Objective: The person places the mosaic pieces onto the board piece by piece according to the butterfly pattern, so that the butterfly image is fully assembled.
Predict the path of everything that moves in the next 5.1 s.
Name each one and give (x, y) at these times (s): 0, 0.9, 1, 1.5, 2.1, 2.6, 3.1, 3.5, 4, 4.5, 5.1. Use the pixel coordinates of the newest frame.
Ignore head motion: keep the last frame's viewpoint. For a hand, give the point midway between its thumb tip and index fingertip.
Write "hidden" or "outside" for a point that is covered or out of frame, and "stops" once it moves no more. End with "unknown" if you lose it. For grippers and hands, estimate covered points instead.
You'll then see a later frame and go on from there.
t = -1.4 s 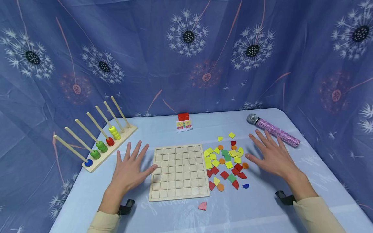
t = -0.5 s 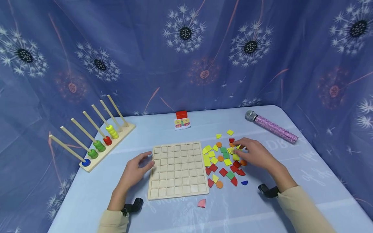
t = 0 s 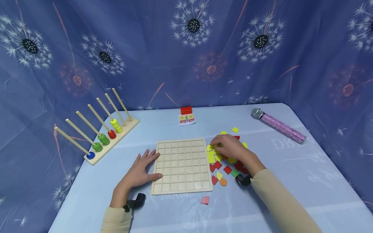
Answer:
yellow quarter-circle tile: (209, 148) (209, 147) (209, 146) (205, 145) (191, 146) (176, 147) (164, 151) stops
left hand: (160, 165) (160, 166) (160, 166) (160, 168) (158, 176) unknown
right hand: (213, 149) (208, 148) (208, 148) (205, 147) (191, 148) (175, 149) (163, 152) (160, 153) (162, 152) (173, 150) (214, 142)

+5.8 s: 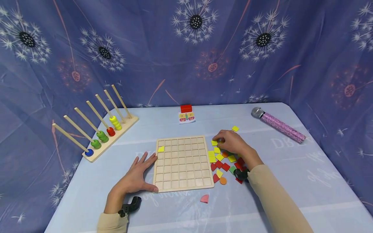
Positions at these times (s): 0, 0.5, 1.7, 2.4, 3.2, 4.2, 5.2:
yellow square tile: (214, 143) (215, 143) (188, 144) (172, 148) stops
right hand: (216, 144) (215, 144) (188, 145) (173, 149) (175, 147) (236, 129) (236, 131)

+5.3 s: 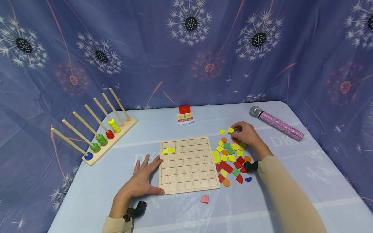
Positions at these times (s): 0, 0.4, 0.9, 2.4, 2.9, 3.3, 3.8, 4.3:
yellow square tile: (231, 130) (220, 131) (200, 137) (183, 143) (205, 133) (215, 135) stops
right hand: (233, 131) (222, 133) (201, 138) (182, 145) (204, 134) (215, 135) (223, 130) (220, 133)

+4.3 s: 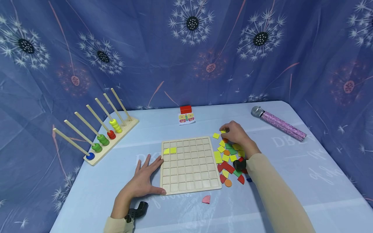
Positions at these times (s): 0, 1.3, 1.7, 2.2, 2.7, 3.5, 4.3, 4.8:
yellow quarter-circle tile: (223, 132) (191, 143) (182, 147) (180, 149) (184, 150) stops
pink quarter-circle tile: (206, 199) (206, 199) (206, 199) (206, 199) (206, 199) (206, 199) (231, 190) hidden
right hand: (222, 133) (189, 146) (182, 149) (180, 150) (186, 146) (208, 173) (227, 198) (238, 172)

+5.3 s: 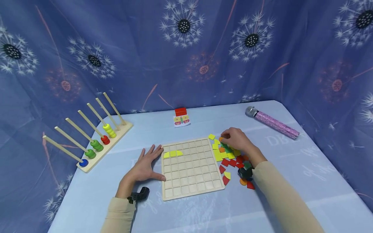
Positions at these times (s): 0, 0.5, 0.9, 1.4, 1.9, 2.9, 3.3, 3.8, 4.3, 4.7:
orange round tile: (221, 139) (221, 139) (217, 137) (206, 139) (192, 145) (187, 151) stops
right hand: (222, 139) (221, 141) (216, 139) (204, 141) (190, 148) (188, 149) (202, 137) (213, 137) (219, 141) (223, 140)

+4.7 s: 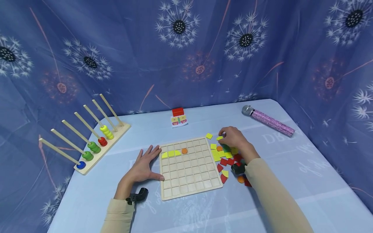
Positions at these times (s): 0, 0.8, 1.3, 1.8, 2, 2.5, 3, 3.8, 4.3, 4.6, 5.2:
yellow quarter-circle tile: (220, 138) (218, 139) (217, 138) (202, 143) (196, 144) (191, 149) stops
yellow square tile: (213, 146) (213, 146) (213, 146) hidden hidden hidden hidden (213, 146) (214, 142) (206, 144) (198, 148)
right hand: (220, 139) (216, 140) (215, 140) (200, 145) (194, 148) (192, 151) (193, 151) (211, 145) (213, 144) (205, 146) (197, 149)

